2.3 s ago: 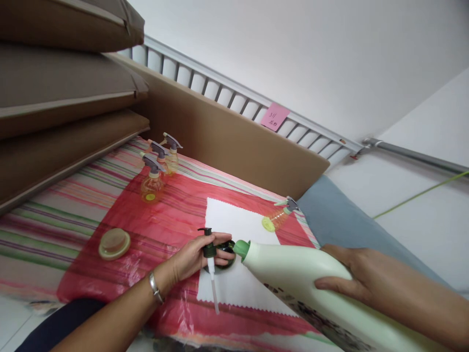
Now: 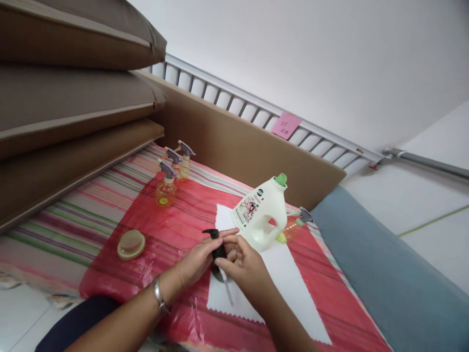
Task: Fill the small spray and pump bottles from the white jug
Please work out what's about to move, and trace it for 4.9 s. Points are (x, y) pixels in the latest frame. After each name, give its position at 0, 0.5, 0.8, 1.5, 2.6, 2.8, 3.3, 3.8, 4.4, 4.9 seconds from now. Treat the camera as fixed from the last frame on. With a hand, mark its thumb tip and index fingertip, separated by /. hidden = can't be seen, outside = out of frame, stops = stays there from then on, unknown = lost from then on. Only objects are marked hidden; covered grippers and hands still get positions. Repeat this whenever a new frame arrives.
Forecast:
dark green round bottle: (221, 268) (227, 263) (231, 261) stops
black pump head with tube: (218, 247) (286, 247) (301, 243) (248, 247) (243, 246) (248, 246) (244, 246) stops
left hand: (222, 236)/(237, 229) (233, 260)/(239, 233) (235, 268)/(238, 240) (235, 272)/(239, 240) (241, 264)/(245, 242) (240, 265)/(246, 241) (239, 266)/(244, 242) (238, 266)/(243, 243) (240, 256)/(245, 243) (244, 264)/(240, 246)
right hand: (220, 259)/(221, 242) (273, 258)/(276, 237) (292, 248)/(295, 230) (244, 254)/(244, 239) (241, 257)/(239, 245) (242, 255)/(240, 245) (239, 256)/(240, 250) (240, 256)/(238, 246) (246, 257)/(242, 246) (246, 246)/(243, 242)

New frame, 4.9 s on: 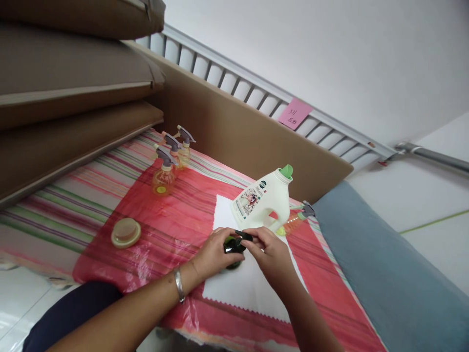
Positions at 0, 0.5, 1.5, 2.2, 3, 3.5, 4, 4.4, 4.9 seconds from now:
left hand: (243, 257)/(239, 238) (244, 255)/(245, 240) (244, 257)/(247, 237) (243, 255)/(243, 238) (238, 248)/(231, 223) (245, 255)/(246, 238) (243, 251)/(238, 233) (246, 258)/(245, 235) (242, 253)/(243, 238)

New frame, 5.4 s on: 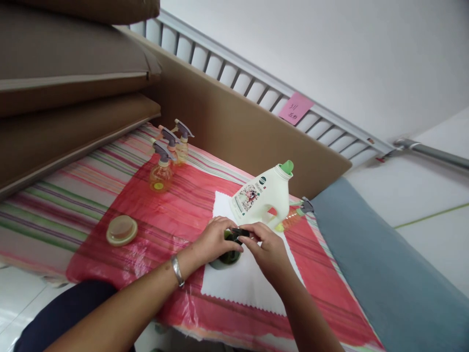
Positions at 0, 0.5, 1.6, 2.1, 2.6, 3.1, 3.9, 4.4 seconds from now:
dark green round bottle: (227, 248) (229, 249) (296, 240) (291, 241) stops
black pump head with tube: (241, 235) (244, 235) (322, 232) (314, 232) stops
clear yellow spray bottle body: (160, 177) (160, 177) (160, 177) (160, 177) (160, 177) (170, 187) (225, 254) (223, 247)
grey and pale green spray head: (161, 153) (161, 153) (161, 153) (161, 153) (161, 153) (175, 158) (235, 231) (232, 231)
left hand: (243, 249)/(239, 234) (240, 245)/(247, 236) (222, 228)/(224, 220) (224, 234)/(225, 224) (224, 234)/(224, 222) (229, 242)/(230, 228) (235, 248)/(240, 239) (236, 246)/(233, 237)
right hand: (243, 236)/(238, 231) (244, 238)/(239, 232) (315, 227)/(315, 228) unknown

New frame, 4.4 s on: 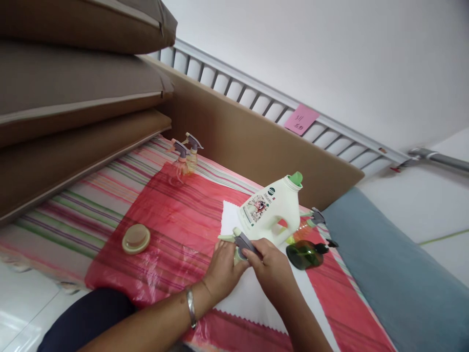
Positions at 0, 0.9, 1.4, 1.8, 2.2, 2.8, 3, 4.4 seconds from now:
white jug with green spout: (272, 210) (272, 210) (272, 210) (272, 210) (272, 210) (272, 210) (272, 210) (280, 215)
clear yellow spray bottle body: (234, 259) (235, 262) (234, 258) (234, 258) (234, 259) (238, 260) (241, 265) (241, 268)
grey and pale green spray head: (244, 242) (247, 244) (247, 244) (247, 245) (247, 246) (325, 235) (387, 236) (235, 238)
left hand: (248, 258)/(244, 249) (251, 261)/(248, 253) (252, 259)/(248, 255) (252, 259)/(249, 252) (250, 260)/(247, 251) (248, 270)/(248, 249) (251, 288)/(249, 254) (246, 297)/(247, 252)
right hand: (248, 249)/(246, 253) (251, 250)/(249, 253) (250, 251)/(248, 253) (251, 251)/(247, 252) (252, 252)/(247, 252) (330, 245)/(321, 243) (363, 245)/(353, 237) (292, 220)/(295, 222)

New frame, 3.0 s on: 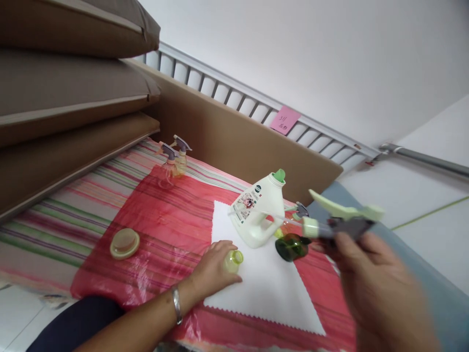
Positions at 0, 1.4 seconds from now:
grey and pale green spray head: (348, 222) (225, 236)
left hand: (240, 282)/(238, 250) (236, 291)/(236, 248)
right hand: (330, 231)/(324, 225) (277, 215)/(280, 216)

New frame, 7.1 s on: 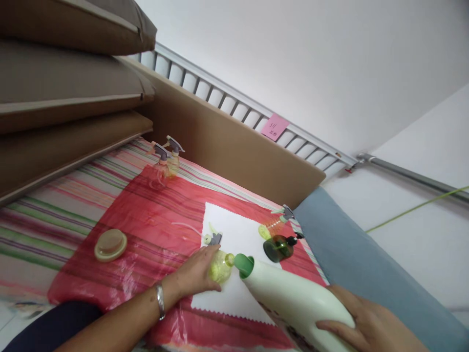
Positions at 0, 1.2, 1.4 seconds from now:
white jug with green spout: (304, 308) (244, 206) (244, 207)
right hand: (324, 313)/(333, 300) (254, 217)/(261, 216) (248, 231)/(249, 228)

